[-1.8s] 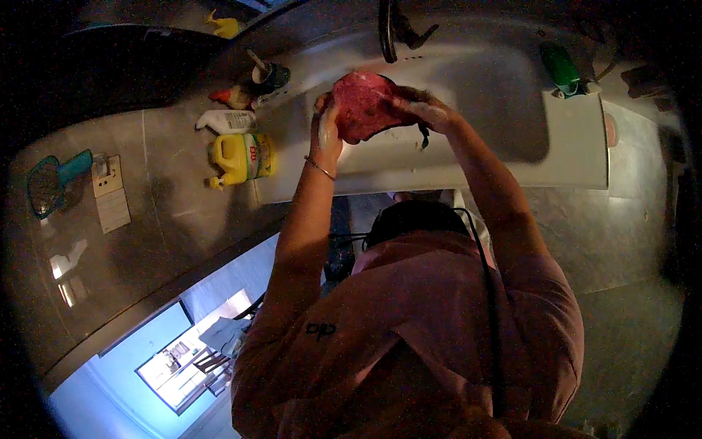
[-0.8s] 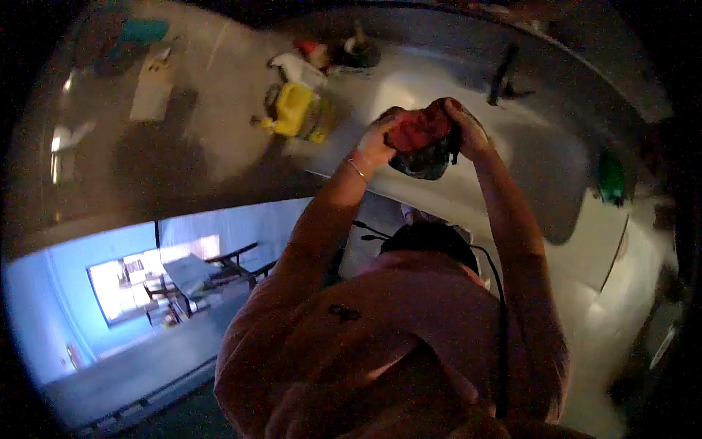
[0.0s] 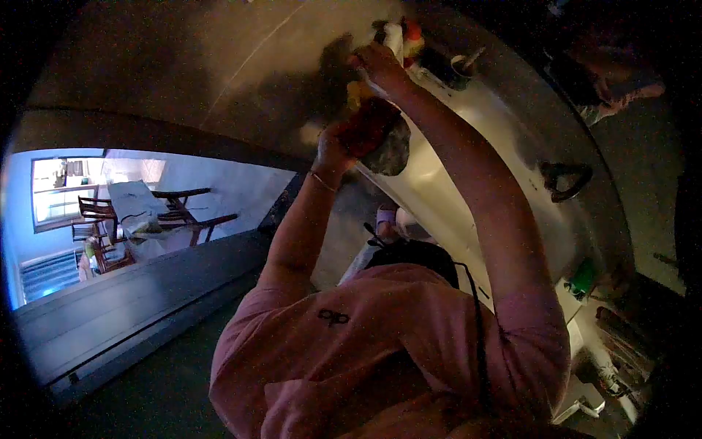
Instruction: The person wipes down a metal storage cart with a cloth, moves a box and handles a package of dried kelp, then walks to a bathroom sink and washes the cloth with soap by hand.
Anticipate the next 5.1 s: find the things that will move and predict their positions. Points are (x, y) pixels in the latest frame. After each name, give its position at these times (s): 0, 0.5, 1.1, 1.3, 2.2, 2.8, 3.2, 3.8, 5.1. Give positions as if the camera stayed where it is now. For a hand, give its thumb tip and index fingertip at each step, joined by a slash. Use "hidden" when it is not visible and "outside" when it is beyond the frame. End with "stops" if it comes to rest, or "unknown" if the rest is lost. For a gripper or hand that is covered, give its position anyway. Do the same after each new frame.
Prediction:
red and gray cloth: (376, 134) (364, 129) (432, 155) (458, 162) (506, 210) (502, 214) (497, 214) (495, 219) (513, 196)
left hand: (349, 116)/(370, 104) (338, 110)/(360, 99) (417, 127)/(436, 131) (457, 127)/(469, 133) (518, 180)/(518, 189) (508, 186)/(509, 194) (506, 184)/(506, 192) (507, 182)/(507, 192) (515, 141)/(504, 156)
right hand: (352, 66)/(351, 57) (347, 72)/(339, 66) (466, 127)/(443, 128) (471, 141)/(482, 133) (531, 177)/(525, 182) (533, 185)/(527, 194) (532, 185)/(524, 193) (527, 187)/(524, 191) (540, 228)/(533, 218)

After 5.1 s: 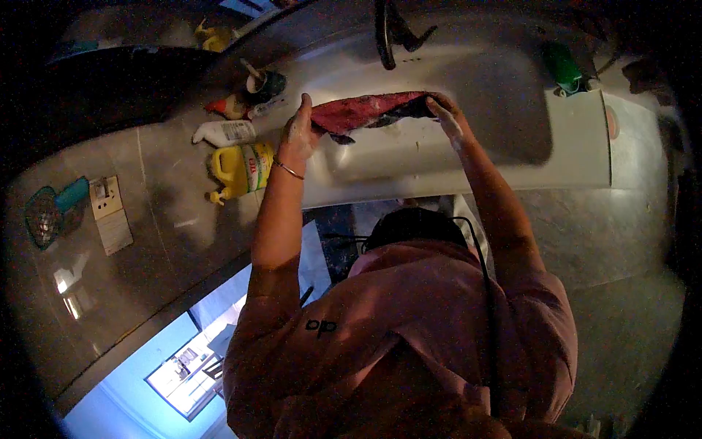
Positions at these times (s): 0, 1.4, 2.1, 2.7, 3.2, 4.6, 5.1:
red and gray cloth: (369, 112) (378, 127) (385, 136) (384, 128) (378, 121) (408, 126) (380, 136)
left hand: (304, 92)/(328, 100) (358, 104)/(364, 104) (362, 97)/(378, 97) (369, 98)/(387, 96) (344, 104)/(369, 104) (370, 98)/(386, 103) (364, 110)/(382, 113)
right hand: (430, 95)/(421, 94) (360, 99)/(368, 103) (366, 95)/(372, 100) (378, 92)/(382, 103) (400, 95)/(381, 96) (360, 110)/(365, 108) (373, 104)/(376, 106)

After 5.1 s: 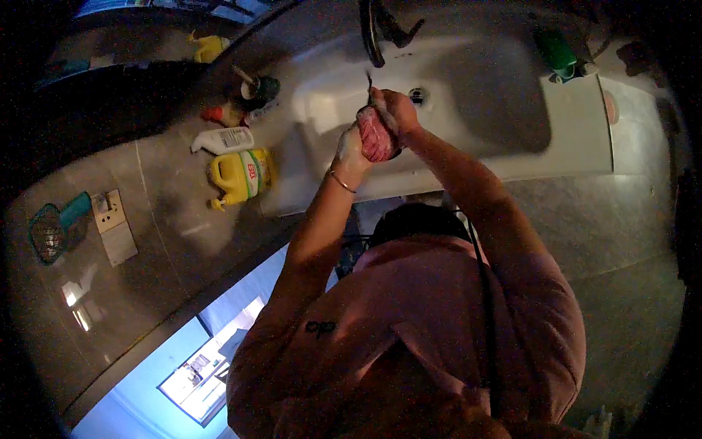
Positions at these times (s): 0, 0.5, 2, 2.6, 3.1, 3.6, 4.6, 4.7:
red and gray cloth: (376, 134) (369, 129) (363, 121) (344, 129) (343, 110) (378, 123) (352, 122) (379, 116)
left hand: (359, 109)/(377, 111) (349, 105)/(367, 99) (352, 110)/(364, 105) (342, 104)/(363, 96) (347, 113)/(361, 111) (358, 110)/(358, 103) (376, 119)/(374, 111) (354, 107)/(366, 105)
right hand: (367, 103)/(370, 104) (385, 102)/(365, 109) (354, 114)/(361, 104) (338, 114)/(350, 110) (339, 116)/(349, 113) (386, 91)/(381, 86) (339, 140)/(347, 124) (342, 133)/(350, 119)

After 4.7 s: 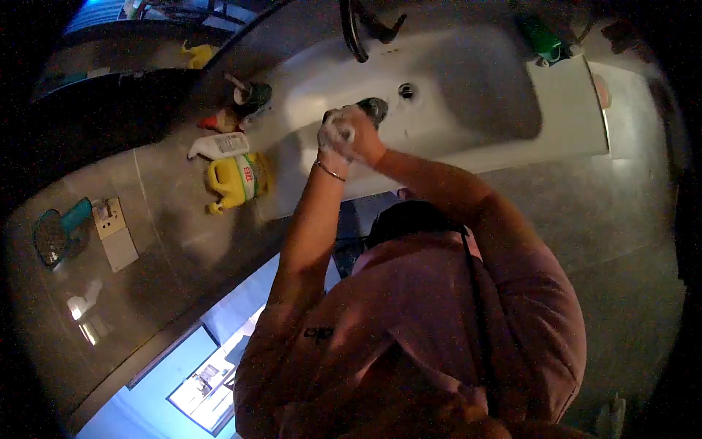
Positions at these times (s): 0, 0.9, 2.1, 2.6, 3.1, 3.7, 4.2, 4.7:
red and gray cloth: (366, 111) (355, 117) (331, 109) (336, 135) (344, 109) (323, 136) (344, 125) (351, 119)
left hand: (340, 104)/(353, 101) (324, 115)/(337, 113) (285, 116)/(303, 100) (365, 129)/(364, 127) (331, 103)/(340, 96) (326, 112)/(334, 111) (309, 109)/(311, 102) (341, 114)/(333, 110)
right hand: (331, 130)/(338, 116) (336, 141)/(341, 129) (372, 111)/(350, 94) (336, 122)/(338, 105) (359, 91)/(348, 86) (320, 129)/(331, 105) (374, 120)/(362, 114) (357, 98)/(351, 102)

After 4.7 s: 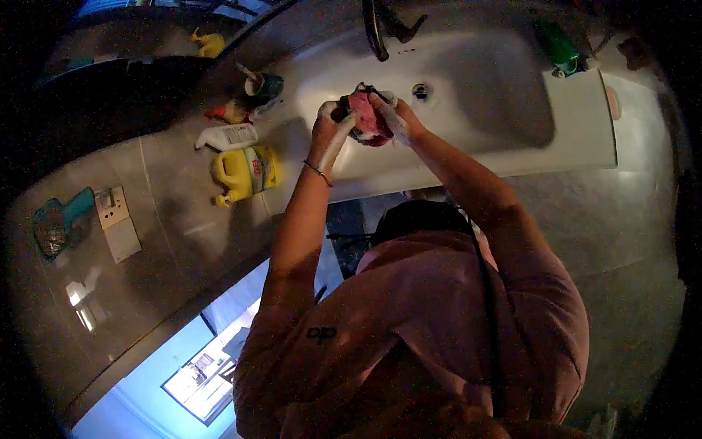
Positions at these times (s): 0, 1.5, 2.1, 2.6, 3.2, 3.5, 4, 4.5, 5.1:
red and gray cloth: (366, 116) (405, 125) (405, 127) (373, 141) (391, 123) (406, 121) (372, 119) (365, 113) (367, 118)
left hand: (357, 111)/(349, 107) (355, 100)/(377, 103) (349, 99)/(367, 94) (357, 96)/(377, 101) (362, 93)/(377, 93) (368, 95)/(382, 96) (345, 102)/(341, 91) (331, 102)/(337, 87) (349, 104)/(354, 103)
right hand: (373, 95)/(366, 100) (347, 116)/(360, 103) (342, 111)/(356, 108) (356, 107)/(359, 101) (344, 111)/(358, 110) (349, 100)/(354, 98) (388, 77)/(374, 94) (395, 91)/(382, 98) (370, 102)/(370, 95)

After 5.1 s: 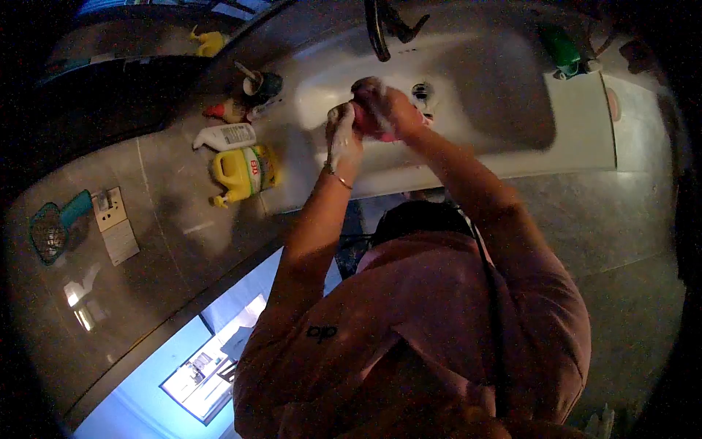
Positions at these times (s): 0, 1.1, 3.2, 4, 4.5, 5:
red and gray cloth: (367, 120) (391, 121) (390, 122) (402, 121) (370, 126) (364, 132)
left hand: (349, 105)/(354, 103) (375, 107)/(382, 102) (366, 109)/(379, 104) (358, 112)/(372, 109) (332, 110)/(351, 107) (327, 108)/(335, 107)
right hand: (370, 103)/(371, 96) (337, 128)/(345, 117) (334, 130)/(340, 116) (346, 105)/(357, 100) (394, 70)/(359, 95) (387, 123)/(381, 118)

